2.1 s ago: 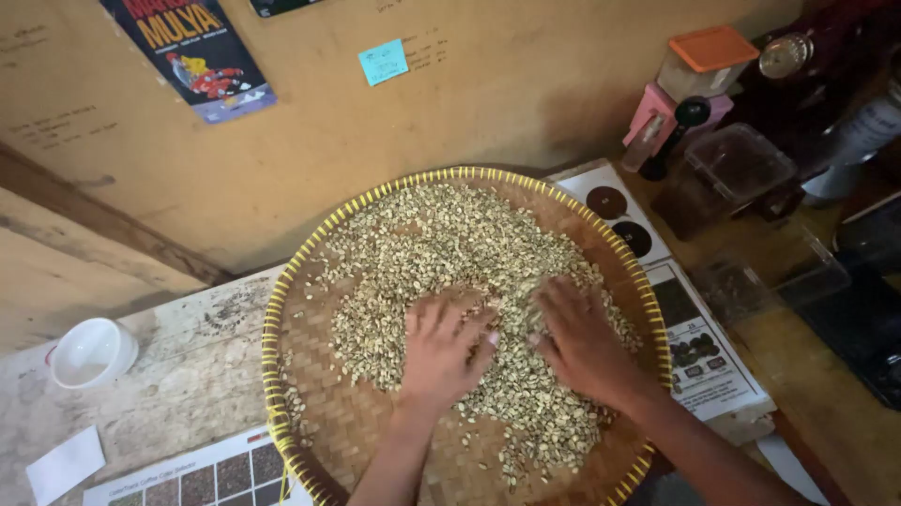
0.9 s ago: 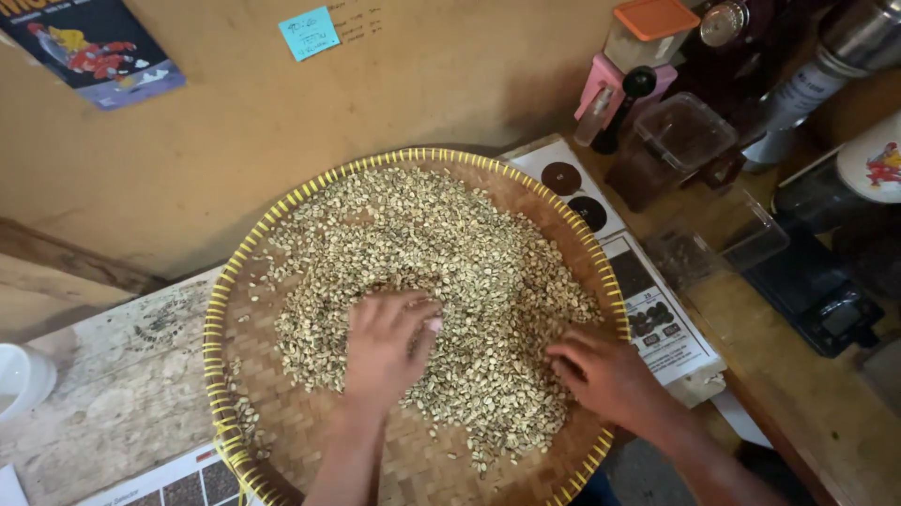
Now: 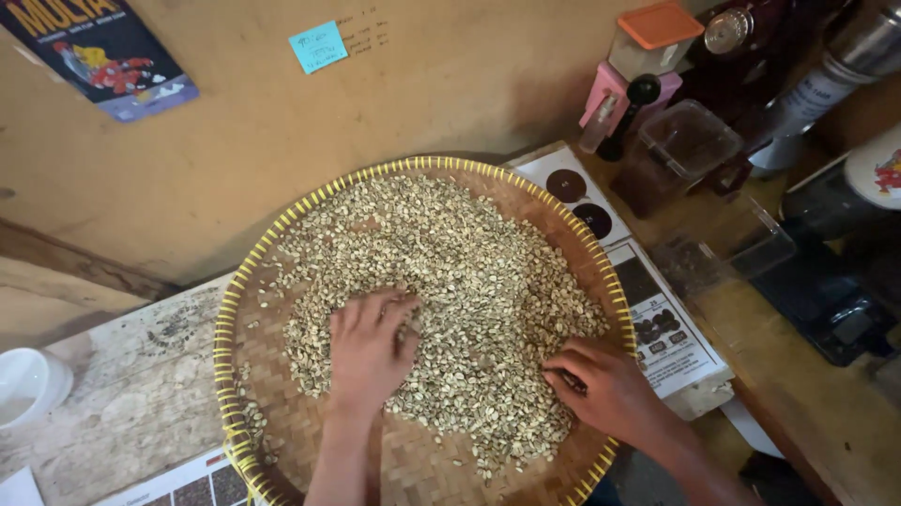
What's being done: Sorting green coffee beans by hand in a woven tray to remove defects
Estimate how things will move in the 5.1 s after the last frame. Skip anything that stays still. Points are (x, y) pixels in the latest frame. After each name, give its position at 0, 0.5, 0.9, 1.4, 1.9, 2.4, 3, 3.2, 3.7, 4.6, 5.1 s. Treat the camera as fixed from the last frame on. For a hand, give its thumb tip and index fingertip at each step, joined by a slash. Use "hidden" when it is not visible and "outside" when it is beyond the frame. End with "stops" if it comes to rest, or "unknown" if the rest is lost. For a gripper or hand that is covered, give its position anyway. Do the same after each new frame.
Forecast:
pile of green coffee beans: (443, 298) (437, 299) (434, 299) (434, 299) (434, 299) (434, 299) (434, 299) (434, 299) (434, 299) (434, 294) (447, 279)
defective coffee bean: hidden hidden hidden hidden (451, 328) (446, 332) (543, 308) (685, 250) hidden hidden hidden
left hand: (409, 324)/(417, 297) (381, 309)/(364, 284) (384, 307)/(368, 284) (383, 305)/(366, 282) (382, 305)/(367, 283) (382, 305)/(368, 282) (380, 309)/(366, 284) (383, 309)/(369, 285) (379, 309)/(366, 282) (312, 292)/(307, 271) (273, 297)/(273, 280)
right hand: (548, 376)/(546, 369) (514, 363)/(501, 354) (492, 351)/(488, 354) (454, 333)/(457, 334) (448, 330)/(452, 330) (455, 342)/(456, 350) (543, 312)/(545, 315) (688, 256)/(689, 248) (689, 245)/(681, 238) (397, 491)/(358, 485) (340, 355)/(321, 319)

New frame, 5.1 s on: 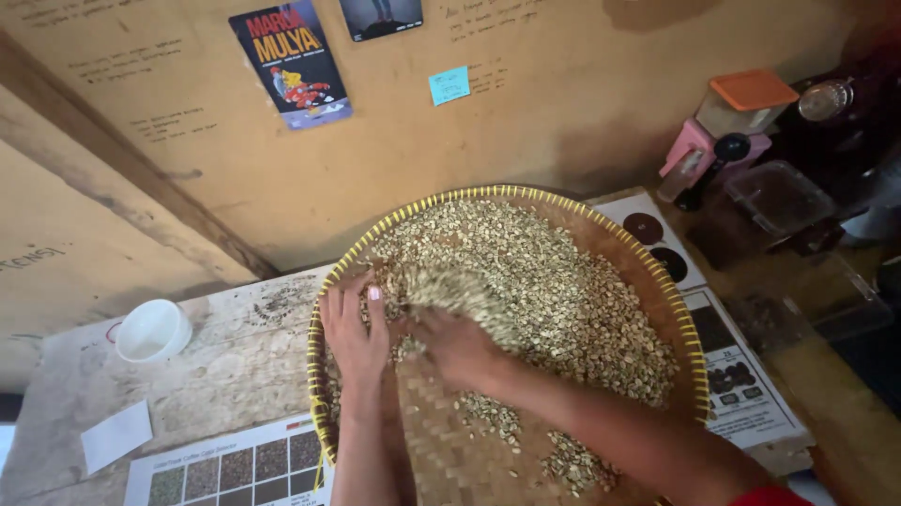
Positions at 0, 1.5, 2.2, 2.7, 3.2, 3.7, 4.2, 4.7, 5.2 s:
left hand: (373, 290)/(375, 276) (334, 311)/(339, 286) (393, 297)/(386, 277) (511, 333)/(504, 310) (493, 328)/(493, 309) (545, 342)/(545, 318) (499, 333)/(495, 314) (517, 360)/(510, 348) (459, 310)/(449, 291)
right hand: (415, 354)/(402, 320) (405, 440)/(407, 434) (429, 286)/(438, 256) (523, 308)/(510, 295) (518, 366)/(516, 363) (562, 330)/(545, 331) (552, 325)/(551, 295) (553, 331)/(548, 300) (522, 361)/(509, 340)

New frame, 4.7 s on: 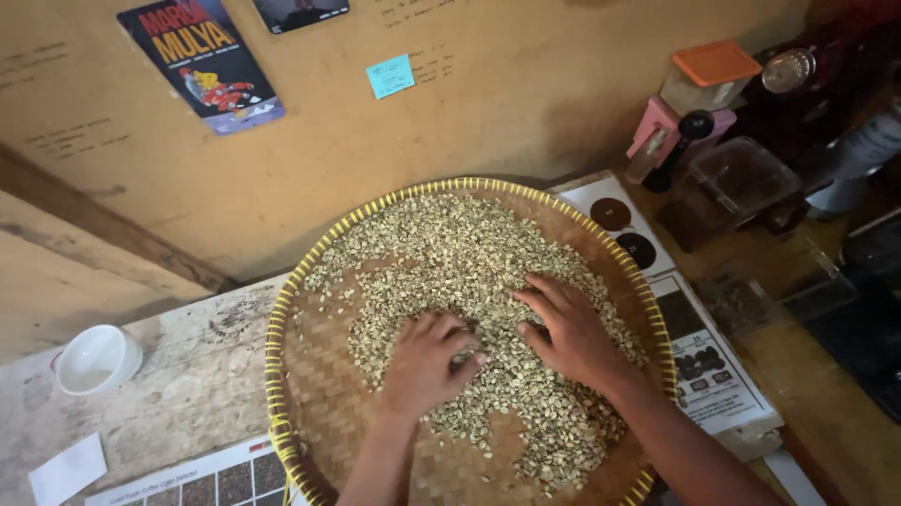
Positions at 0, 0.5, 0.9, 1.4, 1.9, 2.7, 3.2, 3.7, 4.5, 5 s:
defective coffee bean: hidden hidden hidden hidden (479, 235) (488, 267) (509, 285) (589, 298) hidden hidden
left hand: (483, 360)/(476, 347) (421, 312)/(409, 292) (422, 313)/(417, 293) (420, 306)/(416, 290) (419, 308)/(414, 291) (419, 306)/(417, 288) (420, 306)/(417, 288) (421, 306)/(417, 289) (417, 307)/(414, 289) (477, 330)/(477, 303)
right hand: (519, 326)/(512, 295) (487, 361)/(475, 339) (477, 293)/(471, 264) (484, 240)/(481, 240) (478, 241)/(478, 241) (496, 270)/(487, 271) (515, 290)/(510, 290) (595, 308)/(587, 300) (773, 285)/(766, 276) (543, 335)/(531, 329)

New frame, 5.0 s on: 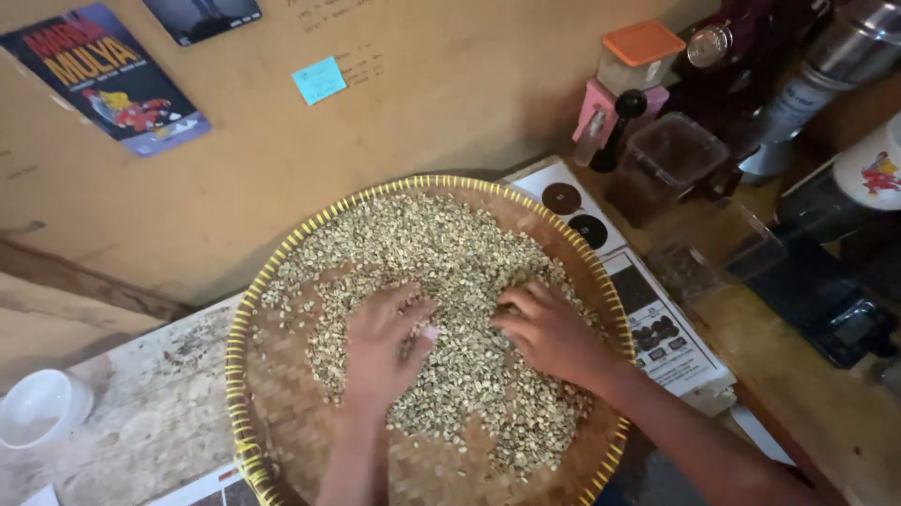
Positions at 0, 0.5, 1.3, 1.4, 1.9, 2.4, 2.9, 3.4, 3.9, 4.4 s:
left hand: (438, 329)/(435, 302) (409, 338)/(415, 317) (415, 331)/(411, 298) (415, 320)/(413, 294) (359, 307)/(350, 288) (359, 304)/(351, 285) (357, 305)/(351, 288) (361, 307)/(358, 290) (364, 306)/(360, 286) (370, 306)/(366, 287)
right hand: (505, 326)/(494, 321) (497, 363)/(502, 366) (505, 337)/(501, 336) (502, 335)/(497, 335) (482, 400)/(464, 395) (526, 419)/(497, 415) (514, 431)/(480, 429) (546, 355)/(523, 356) (480, 384)/(465, 342) (525, 335)/(521, 294)

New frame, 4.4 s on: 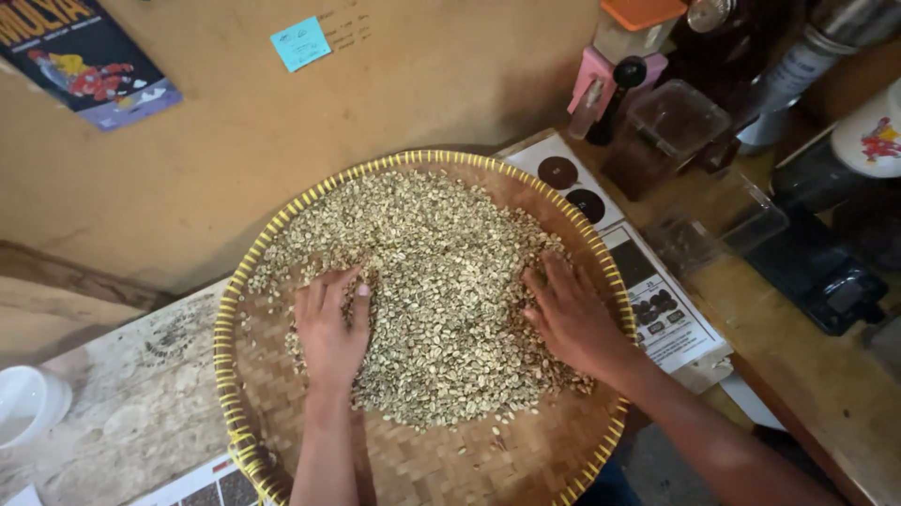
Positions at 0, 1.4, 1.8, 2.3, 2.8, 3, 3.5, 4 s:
pile of green coffee beans: (429, 292) (416, 295) (425, 299) (411, 301) (426, 306) stops
left hand: (365, 287)/(361, 267) (353, 289)/(348, 272) (343, 287)/(337, 268) (357, 288)/(348, 269) (381, 294)/(364, 270) (373, 286)/(360, 264) (370, 284)/(360, 260) (364, 278)/(357, 259)
right hand: (525, 312)/(521, 271) (475, 300)/(459, 282) (401, 271)/(399, 242) (482, 328)/(459, 314) (459, 243)/(455, 231) (435, 270)/(438, 271) (437, 264)/(441, 263) (471, 233)/(463, 234)

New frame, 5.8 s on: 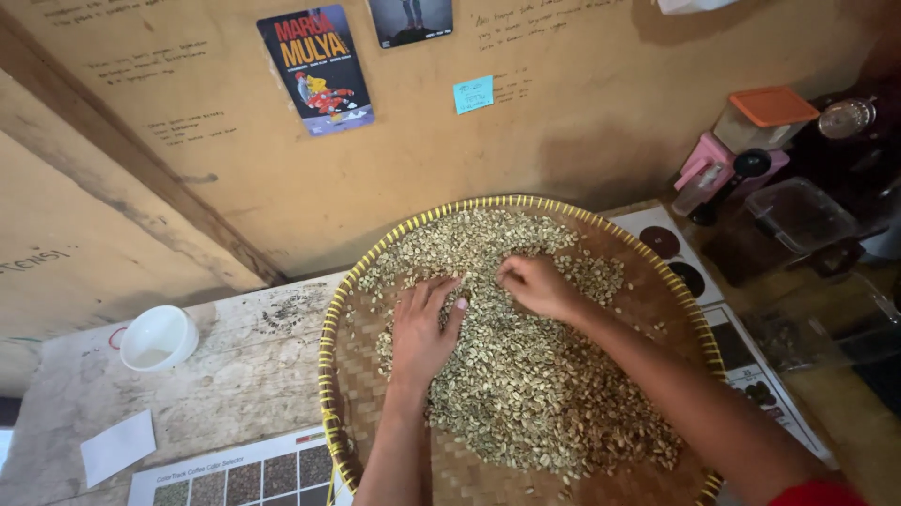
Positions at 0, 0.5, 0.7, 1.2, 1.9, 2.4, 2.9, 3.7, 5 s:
pile of green coffee beans: (514, 342) (514, 342) (514, 342) (514, 342) (514, 342) (507, 329) (515, 329) (515, 318) (523, 322)
defective coffee bean: (500, 277) (518, 282) (539, 285) (711, 293) hidden hidden hidden hidden hidden
left hand: (466, 302)/(462, 281) (464, 299)/(462, 281) (465, 299)/(462, 280) (463, 304)/(468, 282) (454, 300)/(453, 285) (421, 292)/(418, 276) (402, 286)/(394, 265) (385, 286)/(382, 268) (382, 288)/(374, 269)
right hand: (505, 284)/(500, 280) (529, 279)/(517, 280) (543, 286)/(537, 292) (709, 298)/(705, 312) (793, 293)/(778, 286) (529, 453)/(491, 416) outside/(436, 498) (461, 405)/(453, 373) (480, 391)/(464, 382)

